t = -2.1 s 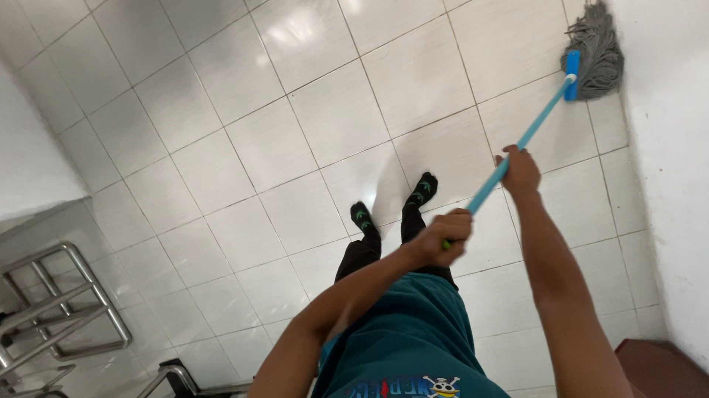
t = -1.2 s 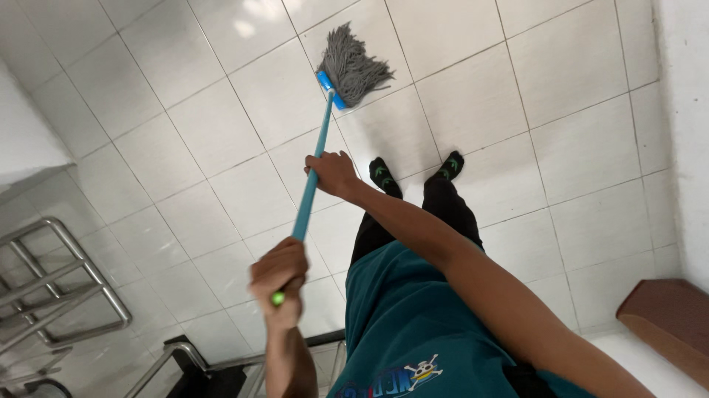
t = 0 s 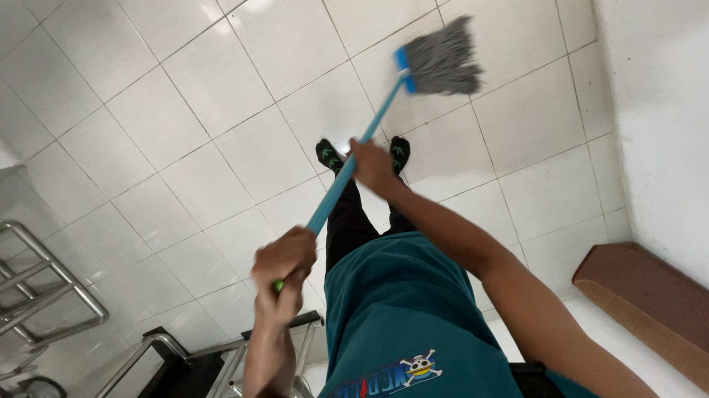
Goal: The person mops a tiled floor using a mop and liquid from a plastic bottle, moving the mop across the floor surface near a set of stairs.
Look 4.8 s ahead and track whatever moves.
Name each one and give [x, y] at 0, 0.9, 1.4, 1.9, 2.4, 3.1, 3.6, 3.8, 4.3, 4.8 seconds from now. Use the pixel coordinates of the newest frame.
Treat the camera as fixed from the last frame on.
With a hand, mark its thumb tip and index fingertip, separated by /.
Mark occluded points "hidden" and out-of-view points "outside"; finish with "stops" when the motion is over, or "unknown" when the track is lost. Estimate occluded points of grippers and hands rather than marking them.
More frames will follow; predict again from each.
blue-handled mop with grey strings: [371, 130] [358, 137] [484, 91] [264, 128] [222, 151] [340, 226] [165, 117] [103, 63] outside outside
left hand: [302, 275]/[294, 282] [273, 288]/[266, 299] [429, 197]/[426, 200] [257, 276]/[248, 276] [101, 262]/[93, 255] [252, 287]/[246, 289] [105, 254]/[81, 250] [66, 207]/[44, 205] outside outside
right hand: [345, 155]/[353, 148] [341, 171]/[342, 163] [469, 114]/[477, 113] [281, 128]/[283, 125] [246, 142]/[246, 135] [352, 205]/[352, 205] [215, 122]/[216, 120] [168, 78]/[169, 75] outside outside

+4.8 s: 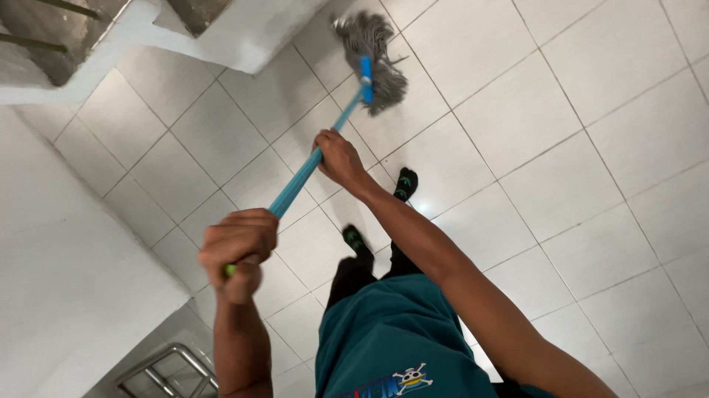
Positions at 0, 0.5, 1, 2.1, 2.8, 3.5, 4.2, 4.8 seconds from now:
blue-handled mop with grey strings: [336, 129] [429, 197] [293, 94] [405, 268] [267, 188] [121, 106] [27, 48] [19, 38]
left hand: [256, 256]/[254, 265] [347, 206]/[344, 213] [197, 191]/[185, 181] [319, 293]/[311, 288] [174, 273]/[164, 267] outside outside outside
right hand: [320, 158]/[319, 155] [421, 195]/[423, 194] [301, 108]/[303, 94] [403, 247]/[404, 246] [281, 167]/[283, 164] [72, 80]/[93, 86] outside outside

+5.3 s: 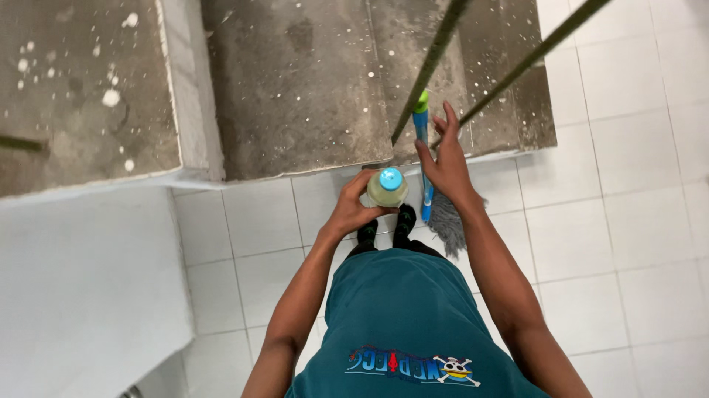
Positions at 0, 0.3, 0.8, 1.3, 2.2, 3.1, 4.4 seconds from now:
blue-handled mop with grey strings: [425, 171] [429, 165] [445, 169] [589, 348] outside outside outside
plastic bottle with blue cap: [388, 187] [415, 220] [446, 269] [487, 378] outside outside outside
left hand: [396, 210]/[389, 174] [416, 242]/[424, 205] [433, 137]/[427, 131] [560, 312]/[533, 300] outside outside outside
right hand: [417, 143]/[447, 104] [407, 246]/[427, 203] [437, 272]/[468, 264] [493, 387]/[520, 393] outside outside outside

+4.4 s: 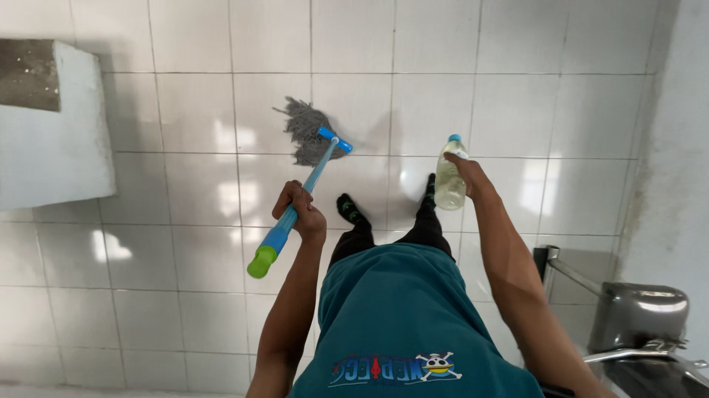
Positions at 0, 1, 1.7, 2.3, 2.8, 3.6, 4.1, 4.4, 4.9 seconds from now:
blue-handled mop with grey strings: [314, 177] [440, 143] [359, 179] [273, 239] outside outside outside outside outside
plastic bottle with blue cap: [451, 174] [572, 141] [487, 212] [411, 216] [173, 287] outside outside outside outside
left hand: [297, 187]/[301, 208] [435, 154]/[432, 165] [342, 187]/[343, 196] [258, 259]/[258, 268] outside outside outside outside outside
right hand: [445, 157]/[446, 167] [554, 124]/[553, 134] [484, 192]/[484, 198] [404, 213]/[418, 192] [215, 259]/[204, 230] outside outside outside outside

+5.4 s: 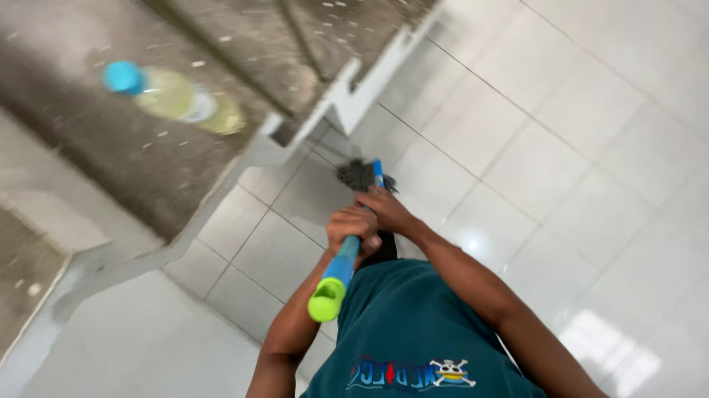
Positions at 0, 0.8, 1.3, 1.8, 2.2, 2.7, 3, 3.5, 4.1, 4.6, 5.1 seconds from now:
blue-handled mop with grey strings: [360, 221] [630, 263] outside outside outside outside outside outside outside outside outside
left hand: [381, 237]/[359, 243] [656, 331]/[654, 324] outside outside outside outside outside outside outside outside outside
right hand: [359, 217]/[356, 211] [573, 261]/[576, 251] [647, 265]/[653, 266] [677, 229]/[674, 225] [682, 247]/[680, 246] outside outside [697, 328]/[696, 324] outside outside outside

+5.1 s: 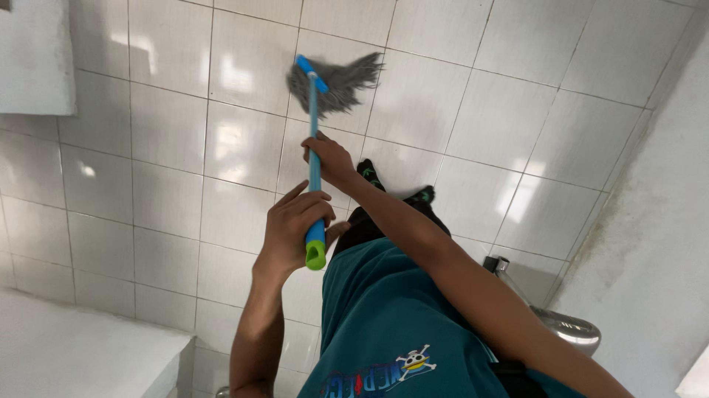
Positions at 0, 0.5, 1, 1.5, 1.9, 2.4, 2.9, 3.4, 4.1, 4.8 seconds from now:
blue-handled mop with grey strings: [315, 144] [401, 153] [584, 129] [535, 152] [626, 133] [692, 107] outside outside outside outside
left hand: [350, 224]/[329, 223] [385, 232]/[380, 245] [570, 212]/[565, 214] [581, 295]/[577, 277] [636, 160]/[657, 117] [674, 122]/[662, 127] [665, 49]/[675, 30] outside [572, 83]/[557, 92] [693, 52]/[671, 70]
right hand: [307, 155]/[304, 148] [379, 176]/[378, 168] [536, 156]/[537, 149] [495, 178]/[491, 161] [691, 171]/[659, 163] outside [696, 42]/[696, 12] [605, 74]/[600, 57] [579, 31]/outside [603, 22]/[590, 12]

